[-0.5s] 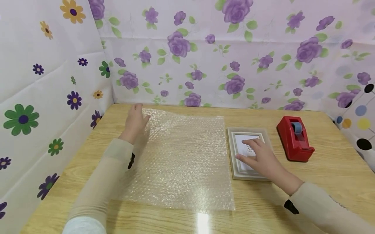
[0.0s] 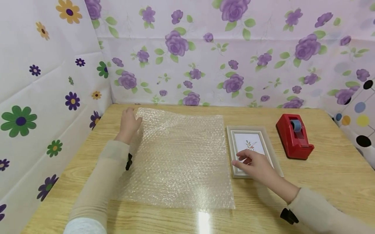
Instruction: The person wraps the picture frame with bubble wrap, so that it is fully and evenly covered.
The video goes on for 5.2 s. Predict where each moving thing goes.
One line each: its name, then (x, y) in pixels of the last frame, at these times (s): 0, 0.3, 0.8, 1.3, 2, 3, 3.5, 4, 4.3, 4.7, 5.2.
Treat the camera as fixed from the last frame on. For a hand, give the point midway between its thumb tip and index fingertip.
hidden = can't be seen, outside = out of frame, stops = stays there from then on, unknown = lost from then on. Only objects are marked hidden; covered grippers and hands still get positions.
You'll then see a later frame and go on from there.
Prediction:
clear bubble wrap sheet: (178, 156) (178, 156) (178, 155) (178, 155) (177, 156) (180, 160) (181, 161) (182, 161) (183, 160) (185, 160) (187, 160)
left hand: (136, 113) (134, 115) (134, 119) (135, 120) (135, 123) (131, 135) (128, 140) (128, 147) (129, 149) (130, 151) (131, 157)
right hand: (231, 158) (230, 163) (228, 172) (225, 185) (227, 182) (236, 163) (240, 163) (244, 155) (246, 151) (247, 144) (249, 138)

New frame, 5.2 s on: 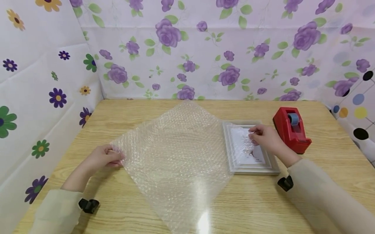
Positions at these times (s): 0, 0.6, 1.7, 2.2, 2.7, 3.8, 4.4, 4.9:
left hand: (123, 156) (121, 158) (121, 144) stops
right hand: (245, 134) (244, 131) (247, 126) (255, 129) (262, 137) (263, 145) (265, 143) (262, 142)

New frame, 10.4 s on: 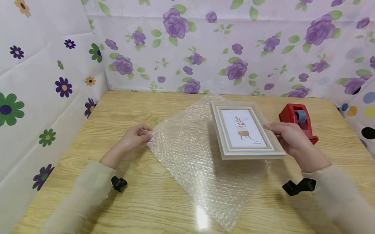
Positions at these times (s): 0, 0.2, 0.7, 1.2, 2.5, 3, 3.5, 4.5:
beige picture frame: (244, 129) (237, 130) (227, 130) (223, 133) (221, 137) (220, 137) stops
right hand: (259, 124) (252, 125) (241, 127) (235, 129) (235, 133) (235, 135) stops

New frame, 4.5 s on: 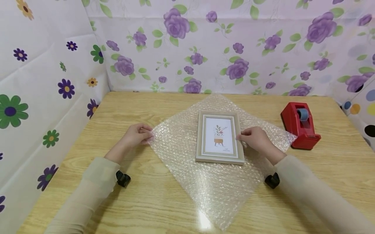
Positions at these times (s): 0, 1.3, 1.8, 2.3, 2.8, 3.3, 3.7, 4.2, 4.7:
clear bubble wrap sheet: (219, 150) (217, 150) (217, 150) (217, 150) (218, 150) (218, 149) (218, 144) (218, 140) (218, 138)
left hand: (151, 132) (181, 144) (194, 163) (194, 174) (191, 175) (191, 173) (192, 170) (189, 168) (189, 161)
right hand: (235, 136) (239, 157) (239, 167) (242, 174) (241, 177) (242, 170) (241, 169) (240, 167) (239, 160)

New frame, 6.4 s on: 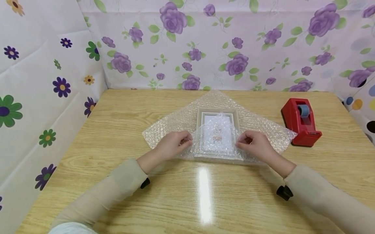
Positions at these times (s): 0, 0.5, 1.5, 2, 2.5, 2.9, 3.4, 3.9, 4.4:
left hand: (190, 142) (196, 142) (204, 158) (205, 164) (206, 166) (209, 167) stops
right hand: (235, 143) (234, 144) (232, 141) (231, 143) (229, 141) (229, 122) (224, 104) (222, 103) (217, 101)

